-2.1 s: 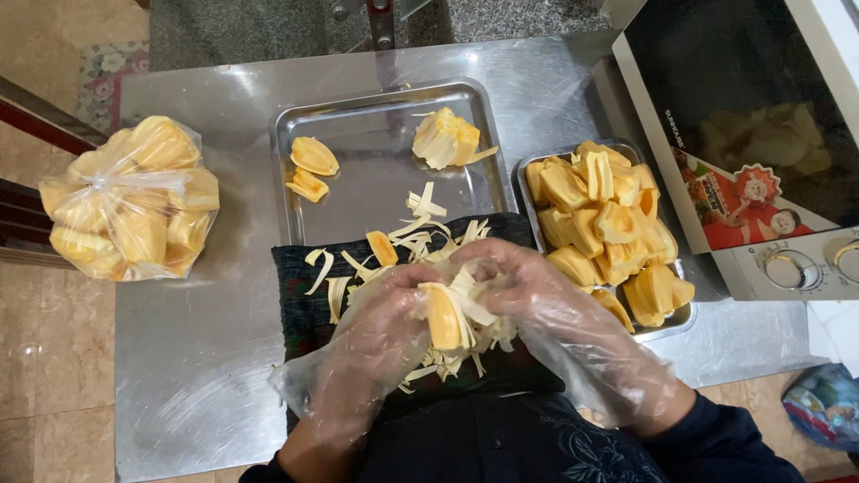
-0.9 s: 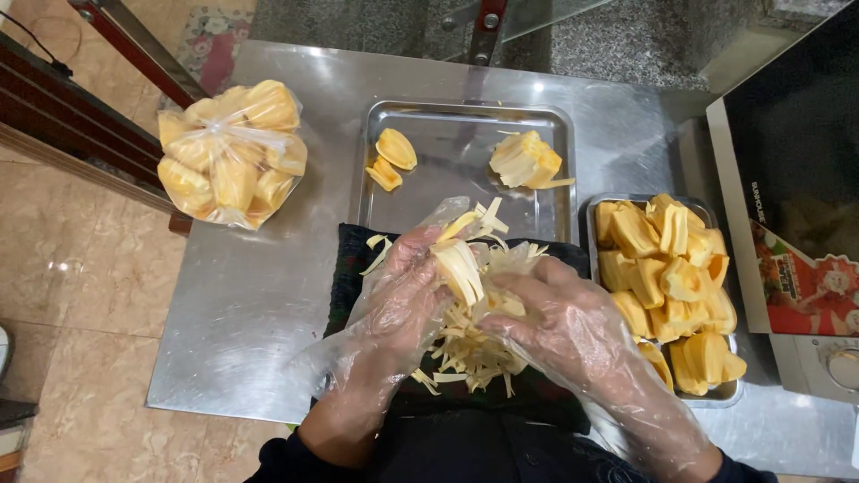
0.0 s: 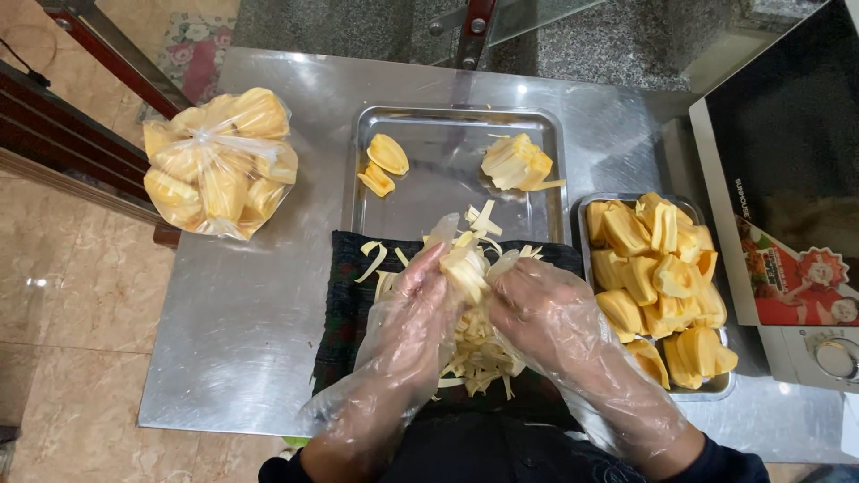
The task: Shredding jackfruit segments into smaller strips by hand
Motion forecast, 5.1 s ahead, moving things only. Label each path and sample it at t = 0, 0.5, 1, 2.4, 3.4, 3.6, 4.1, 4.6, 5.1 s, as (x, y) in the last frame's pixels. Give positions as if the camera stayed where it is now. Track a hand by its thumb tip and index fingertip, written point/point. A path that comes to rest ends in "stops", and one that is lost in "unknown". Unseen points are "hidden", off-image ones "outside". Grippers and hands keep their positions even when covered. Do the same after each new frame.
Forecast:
yellow jackfruit pod: (464, 272) (468, 298) (453, 284) (448, 285) (441, 314) (434, 316) (442, 322) (416, 290) (452, 290)
thin yellow jackfruit strip: (463, 240) hidden hidden (456, 244) (472, 272) (469, 274) (487, 289) (504, 273) (493, 273)
left hand: (447, 287)/(447, 246) (469, 333)/(466, 266) (432, 289)/(433, 252) (438, 286)/(435, 259) (426, 308)/(448, 255) (413, 314)/(439, 251) (427, 319)/(456, 260) (425, 294)/(430, 221) (437, 290)/(429, 242)
right hand: (496, 288)/(491, 285) (526, 276)/(524, 288) (509, 293)/(522, 265) (485, 309)/(481, 300) (518, 282)/(512, 279) (511, 298)/(511, 279) (504, 297)/(506, 293) (520, 281)/(518, 283) (508, 293)/(512, 285)

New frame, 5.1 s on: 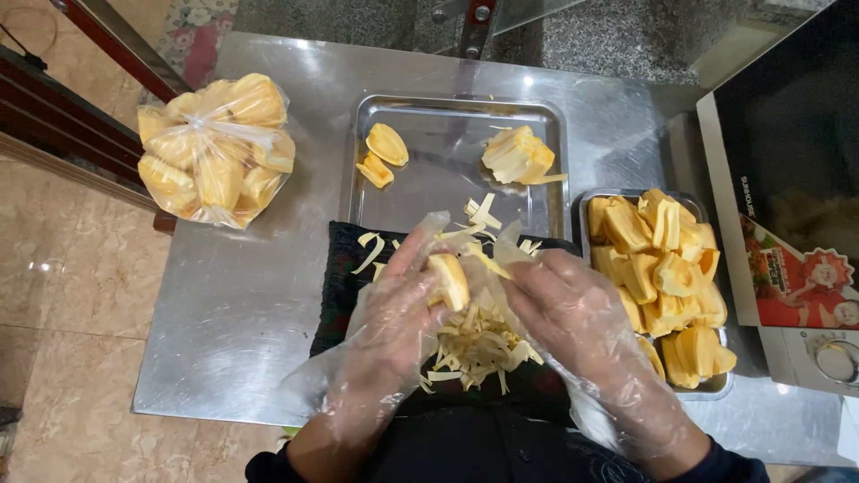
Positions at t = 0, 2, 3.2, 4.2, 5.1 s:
yellow jackfruit pod: (450, 280) (425, 296) (437, 291) (463, 300) (453, 337)
thin yellow jackfruit strip: (491, 264) (702, 249) hidden (707, 258) (707, 258)
left hand: (435, 281)/(427, 232) (422, 296)/(425, 265) (420, 287)/(435, 254) (456, 307)/(444, 247) (442, 330)/(467, 268)
right hand: (506, 285)/(510, 277) (695, 226)/(714, 257) (595, 312)/(548, 257) (489, 321)/(487, 305) (526, 278)/(520, 282)

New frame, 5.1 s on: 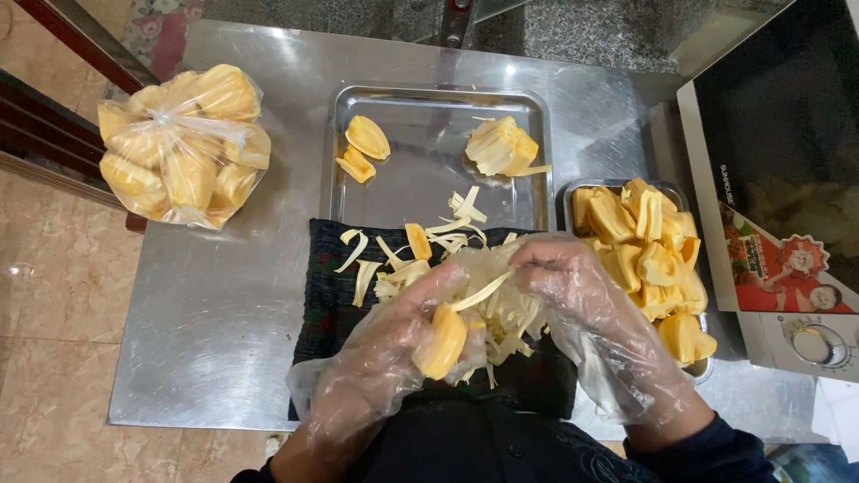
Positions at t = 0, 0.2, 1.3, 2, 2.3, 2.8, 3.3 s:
yellow jackfruit pod: (442, 341) (424, 356) (459, 290) (438, 304) (471, 303) (473, 291) (510, 301)
left hand: (430, 336)/(454, 268) (414, 350)/(475, 267) (443, 285)/(446, 246) (449, 289)/(453, 252) (465, 290)/(465, 263) (459, 283)/(459, 258) (476, 286)/(504, 279)
right hand: (514, 277)/(508, 280) (512, 275)/(506, 278) (502, 296)/(519, 298) (514, 283)/(508, 268) (517, 300)/(512, 295) (543, 320)/(551, 281) (516, 314)/(516, 305)

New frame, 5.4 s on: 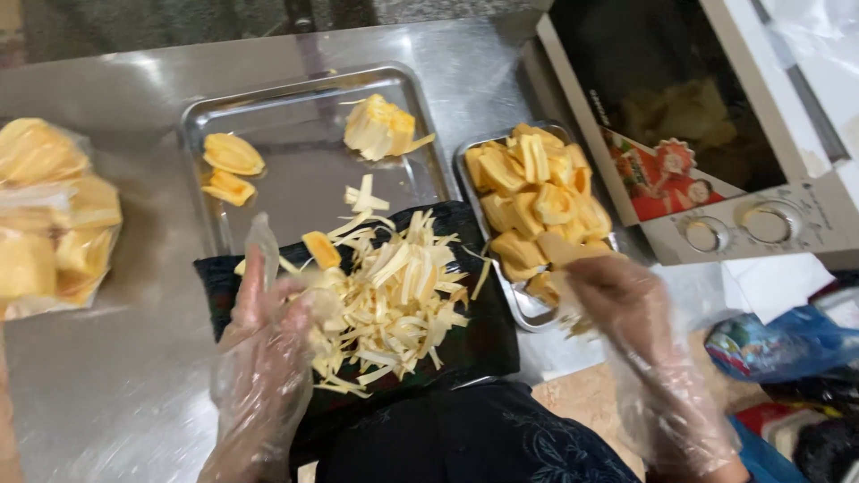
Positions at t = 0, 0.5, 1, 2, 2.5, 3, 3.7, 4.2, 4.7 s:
small narrow jackfruit segment: (322, 250) (322, 250) (322, 250) (345, 279) (368, 275) (363, 274) (374, 279) (374, 283) (375, 303)
left hand: (260, 303)/(268, 244) (296, 331)/(312, 320) (336, 350)/(350, 343) (302, 289)/(302, 287) (333, 296)/(299, 236) (360, 307)/(352, 298) (358, 326)/(350, 290) (364, 327)/(353, 295) (366, 327)/(359, 312)
right hand: (570, 287)/(560, 272) (420, 273)/(386, 232) (389, 249)/(397, 215) (397, 271)/(380, 247) (384, 301)/(369, 251) (369, 306)/(358, 270) (367, 307)/(359, 281) (374, 288)/(359, 287) (375, 302)/(373, 304)

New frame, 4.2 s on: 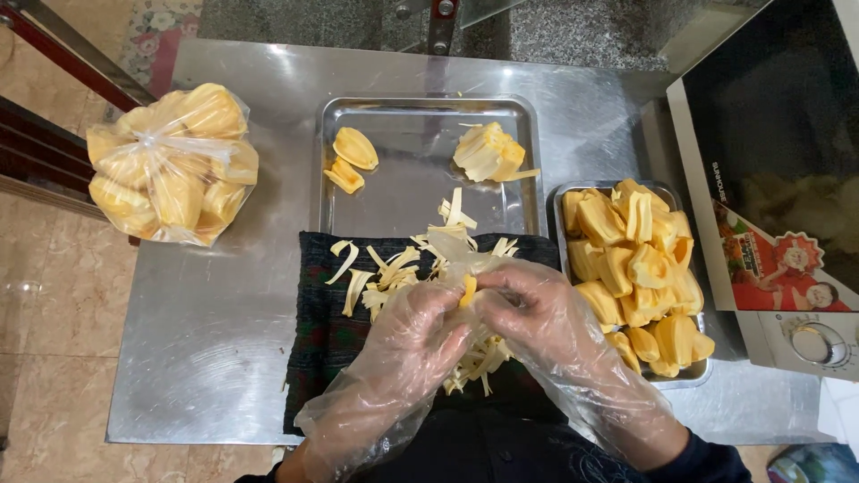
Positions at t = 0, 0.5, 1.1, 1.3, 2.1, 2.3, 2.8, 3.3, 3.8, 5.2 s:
small narrow jackfruit segment: (467, 291) (464, 310) (462, 301) (470, 307) (476, 318) (475, 316) (437, 290) (429, 269) (439, 273) (636, 326)
left hand: (461, 329)/(462, 296) (466, 329)/(463, 314) (462, 318)/(465, 314) (462, 324)/(466, 314) (472, 334)/(473, 328) (484, 331)/(474, 328) (427, 304)/(426, 278) (413, 279)/(421, 266) (424, 279)/(434, 266) (433, 303)/(452, 289)
right hand: (484, 295)/(469, 291) (480, 309)/(479, 310) (498, 295)/(493, 294) (477, 318)/(485, 297) (502, 307)/(489, 309) (508, 306)/(489, 303) (534, 291)/(523, 264) (508, 319)/(491, 280) (502, 357)/(503, 339) (745, 338)/(741, 340)

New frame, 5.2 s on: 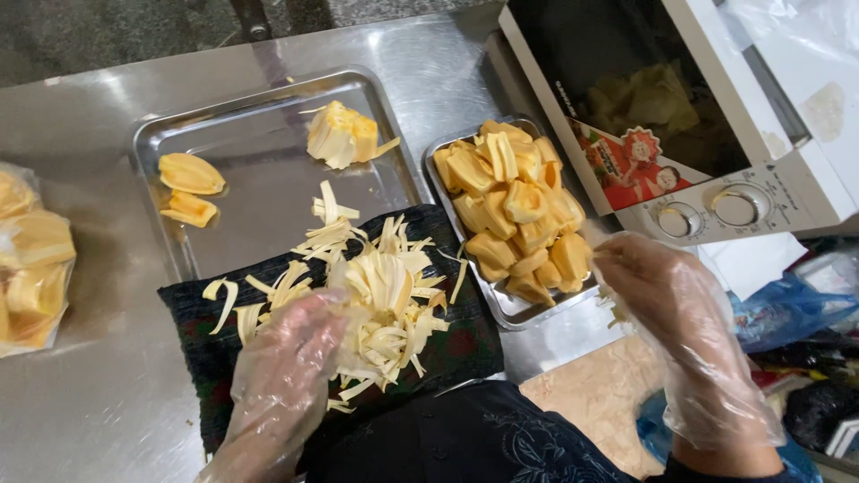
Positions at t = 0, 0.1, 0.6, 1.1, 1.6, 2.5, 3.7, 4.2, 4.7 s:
large fibrous jackfruit chunk: (381, 282) (381, 282) (369, 283) (402, 281) (358, 306) (322, 357) (359, 347) (301, 352) (323, 331)
left hand: (316, 326)/(337, 300) (288, 324)/(317, 298) (288, 346)/(285, 306) (286, 342)/(300, 327) (368, 369)/(327, 283) (263, 354)/(307, 303) (328, 353)/(331, 304) (256, 345)/(298, 321) (282, 311)/(315, 279)
right hand: (606, 251)/(606, 253) (577, 264)/(576, 268) (387, 286)/(407, 259) (421, 269)/(421, 266) (370, 291)/(367, 310) (387, 326)/(394, 306) (361, 288)/(357, 272) (428, 283)/(387, 278) (331, 351)/(349, 321)

